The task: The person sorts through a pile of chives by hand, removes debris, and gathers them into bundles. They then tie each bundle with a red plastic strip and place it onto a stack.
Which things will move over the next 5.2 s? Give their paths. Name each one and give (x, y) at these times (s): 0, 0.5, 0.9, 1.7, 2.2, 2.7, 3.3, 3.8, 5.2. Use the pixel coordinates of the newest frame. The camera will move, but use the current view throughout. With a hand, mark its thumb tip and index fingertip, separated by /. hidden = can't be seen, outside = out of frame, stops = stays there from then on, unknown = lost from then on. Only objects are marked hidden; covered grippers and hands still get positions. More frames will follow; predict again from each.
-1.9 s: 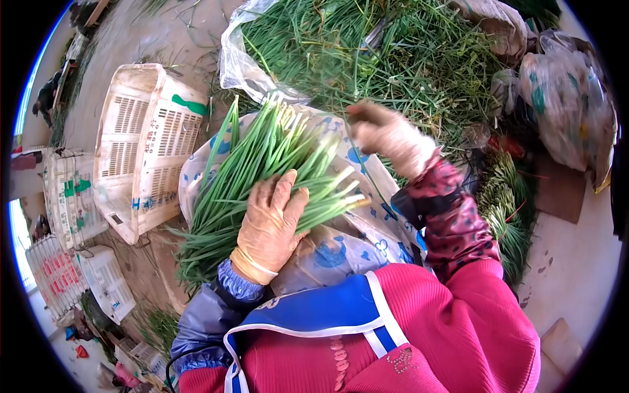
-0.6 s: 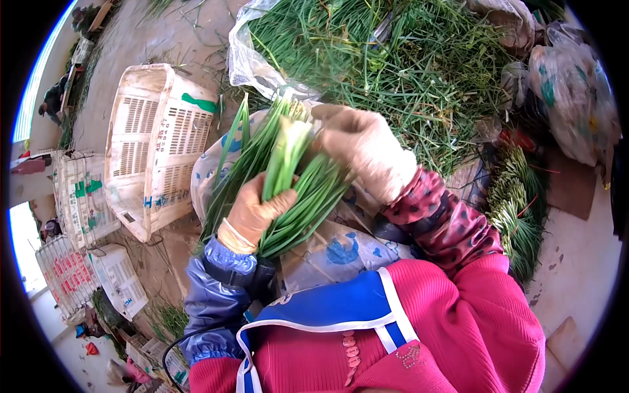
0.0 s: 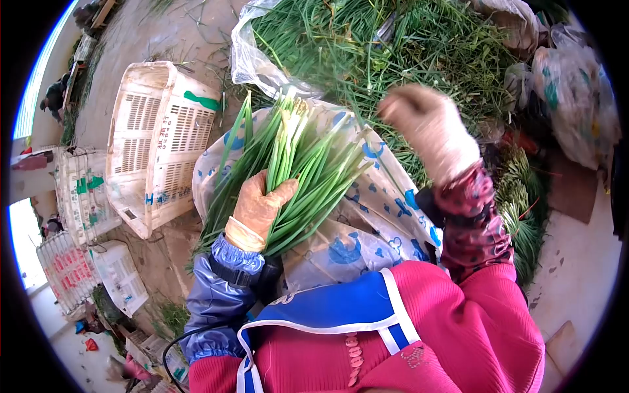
bunch of chives: (279, 167) (275, 168) (288, 188) (315, 215) (317, 213) (310, 207) (306, 220) (286, 189) (286, 175)
left hand: (295, 183)/(297, 177) (292, 180)/(293, 162) (304, 200)/(301, 177) (324, 226)/(334, 192) (327, 225)/(336, 195) (316, 221)/(325, 190) (320, 228)/(326, 197) (303, 202)/(307, 189) (307, 184)/(286, 157)
right hand: (383, 106)/(383, 103) (388, 128)/(377, 120) (414, 87)/(414, 76) (340, 130)/(335, 119) (370, 70)/(373, 63) (464, 76)/(470, 68) (349, 171)/(342, 164) (368, 148)/(354, 136) (319, 172)/(317, 162)

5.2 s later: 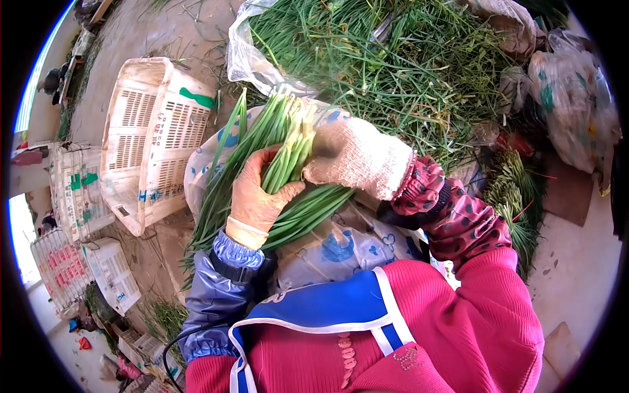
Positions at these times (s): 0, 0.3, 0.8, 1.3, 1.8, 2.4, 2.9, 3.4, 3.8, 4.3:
bunch of chives: (279, 172) (274, 170) (294, 179) (277, 168) (292, 187) (272, 177) (288, 174) (295, 182) (300, 182) (310, 208)
left hand: (300, 181)/(280, 154) (293, 181)/(283, 161) (299, 190)/(295, 176) (294, 188)/(285, 174) (310, 209)/(283, 172) (287, 190)/(277, 164) (305, 191)/(297, 159) (308, 194)/(307, 173) (308, 184)/(310, 170) (325, 220)/(323, 180)
right hand: (312, 169)/(310, 159) (405, 38)/(404, 34) (335, 174)/(330, 166) (414, 65)/(415, 40) (326, 147)/(325, 144) (319, 160)/(304, 144) (335, 136)/(315, 112) (333, 147)/(316, 132) (449, 59)/(443, 57) (340, 131)/(333, 115)

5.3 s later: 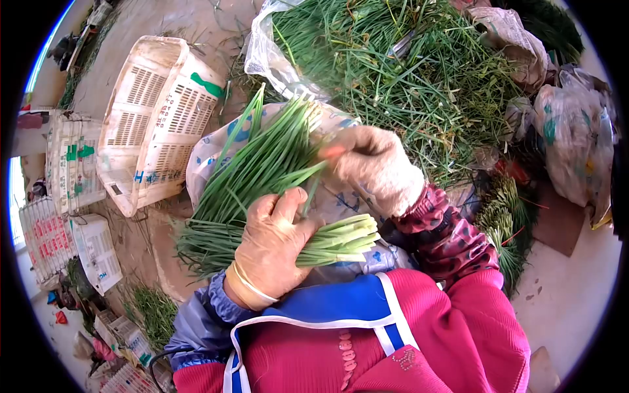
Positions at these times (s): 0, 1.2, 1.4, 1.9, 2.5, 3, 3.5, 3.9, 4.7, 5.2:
bunch of chives: (300, 246) (307, 230) (304, 219) (306, 219) (300, 201) (294, 216) (297, 222) (293, 218) (293, 219) (314, 239)
left hand: (316, 254)/(317, 224) (322, 247)/(338, 200) (320, 227)/(330, 179) (323, 231)/(330, 189) (310, 232)/(302, 164) (310, 235)/(312, 194) (328, 236)/(329, 187) (321, 228)/(317, 189) (311, 236)/(313, 195) (329, 240)/(336, 169)
right hand: (332, 173)/(327, 153) (318, 149)/(326, 106) (331, 137)/(324, 116) (405, 93)/(410, 76) (323, 156)/(313, 147) (341, 198)/(335, 188) (315, 131)/(302, 113) (296, 141)/(289, 129) (400, 71)/(394, 69) (414, 123)/(374, 126)

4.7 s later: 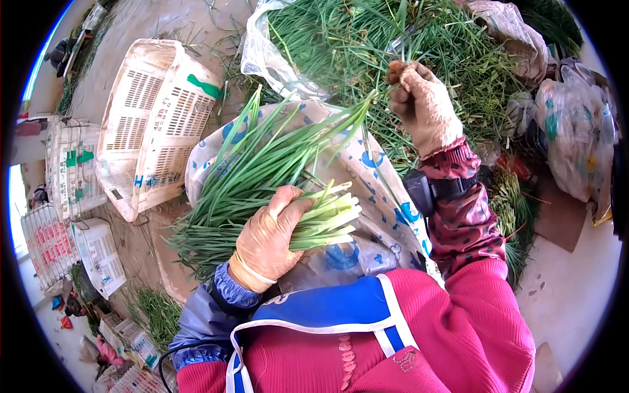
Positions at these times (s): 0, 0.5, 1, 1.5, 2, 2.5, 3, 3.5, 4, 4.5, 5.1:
bunch of chives: (293, 224) (314, 248) (316, 250) (315, 258) (173, 313) (208, 253) (295, 232) (297, 230) (292, 234) (292, 225) (295, 225)
left hand: (312, 240)/(312, 200) (330, 247)/(335, 176) (343, 266)/(362, 221) (342, 275)/(364, 228) (165, 369)/(193, 345) (223, 289)/(214, 229) (315, 243)/(325, 217) (323, 243)/(332, 208) (313, 243)/(332, 213) (318, 231)/(328, 202) (315, 239)/(327, 208)
right hand: (400, 69)/(393, 67) (416, 129)/(374, 130) (497, 127)/(492, 124) (319, 184)/(314, 163) (324, 156)/(326, 148) (334, 164)/(321, 150) (364, 148)/(354, 132) (335, 161)/(319, 142) (312, 162)/(309, 151) (325, 174)/(316, 166) (431, 99)/(437, 84)

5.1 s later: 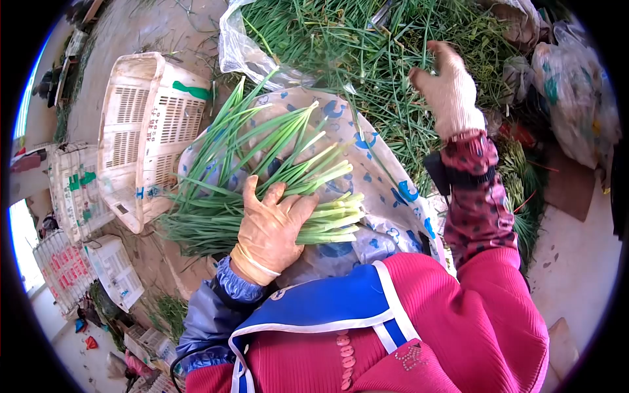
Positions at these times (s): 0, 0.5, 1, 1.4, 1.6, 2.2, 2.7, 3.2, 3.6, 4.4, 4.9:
bunch of chives: (285, 218) (287, 225) (288, 225) (288, 226) (287, 226) (285, 224) (283, 222) (281, 217) (280, 217) (262, 203) (253, 206)
left hand: (307, 230)/(315, 197) (301, 223)/(313, 198) (307, 221)/(314, 211) (305, 231)/(319, 213) (304, 231)/(319, 211) (305, 227)/(319, 213) (307, 234)/(329, 198) (309, 231)/(316, 178) (315, 226)/(321, 186) (302, 206)/(282, 137) (297, 206)/(293, 161)
right hand: (415, 69)/(419, 53) (342, 177)/(336, 165) (342, 209)/(328, 191) (332, 178)/(320, 163) (325, 196)/(311, 183) (412, 78)/(402, 68) (331, 161)/(320, 143) (343, 177)/(329, 163) (297, 114)/(300, 106) (302, 149)/(293, 145) (376, 68)/(373, 70)

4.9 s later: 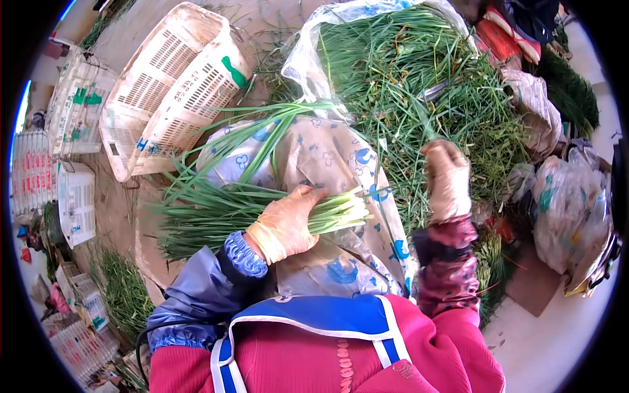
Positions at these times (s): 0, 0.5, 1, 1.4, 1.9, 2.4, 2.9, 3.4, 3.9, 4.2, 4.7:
bunch of chives: (275, 216) (264, 211) (191, 176) (62, 215) (217, 200) (250, 186) (271, 178) (280, 180) (269, 173) (273, 172) (264, 162)
loose chives: (255, 133) (247, 131) (365, 29) (241, 147) (311, 171) (334, 173) (334, 173) (334, 173) (334, 173) (333, 168) (311, 177)
left hand: (318, 232)/(328, 191) (315, 230)/(326, 195) (207, 210)/(211, 128) (61, 240)/(55, 148) (228, 221)/(237, 168) (264, 208)/(269, 158) (284, 186)/(286, 154) (289, 191)/(286, 154) (281, 183)/(286, 157) (285, 185)/(291, 152) (282, 185)/(282, 134)
right hand: (430, 146)/(426, 146) (295, 130)/(292, 102) (390, 44)/(398, 52) (316, 161)/(321, 145) (381, 173)/(381, 148) (339, 166)/(346, 150) (369, 207)/(361, 188) (354, 160)/(359, 152) (354, 188)/(349, 191) (348, 171)/(342, 169) (331, 157)/(327, 154)

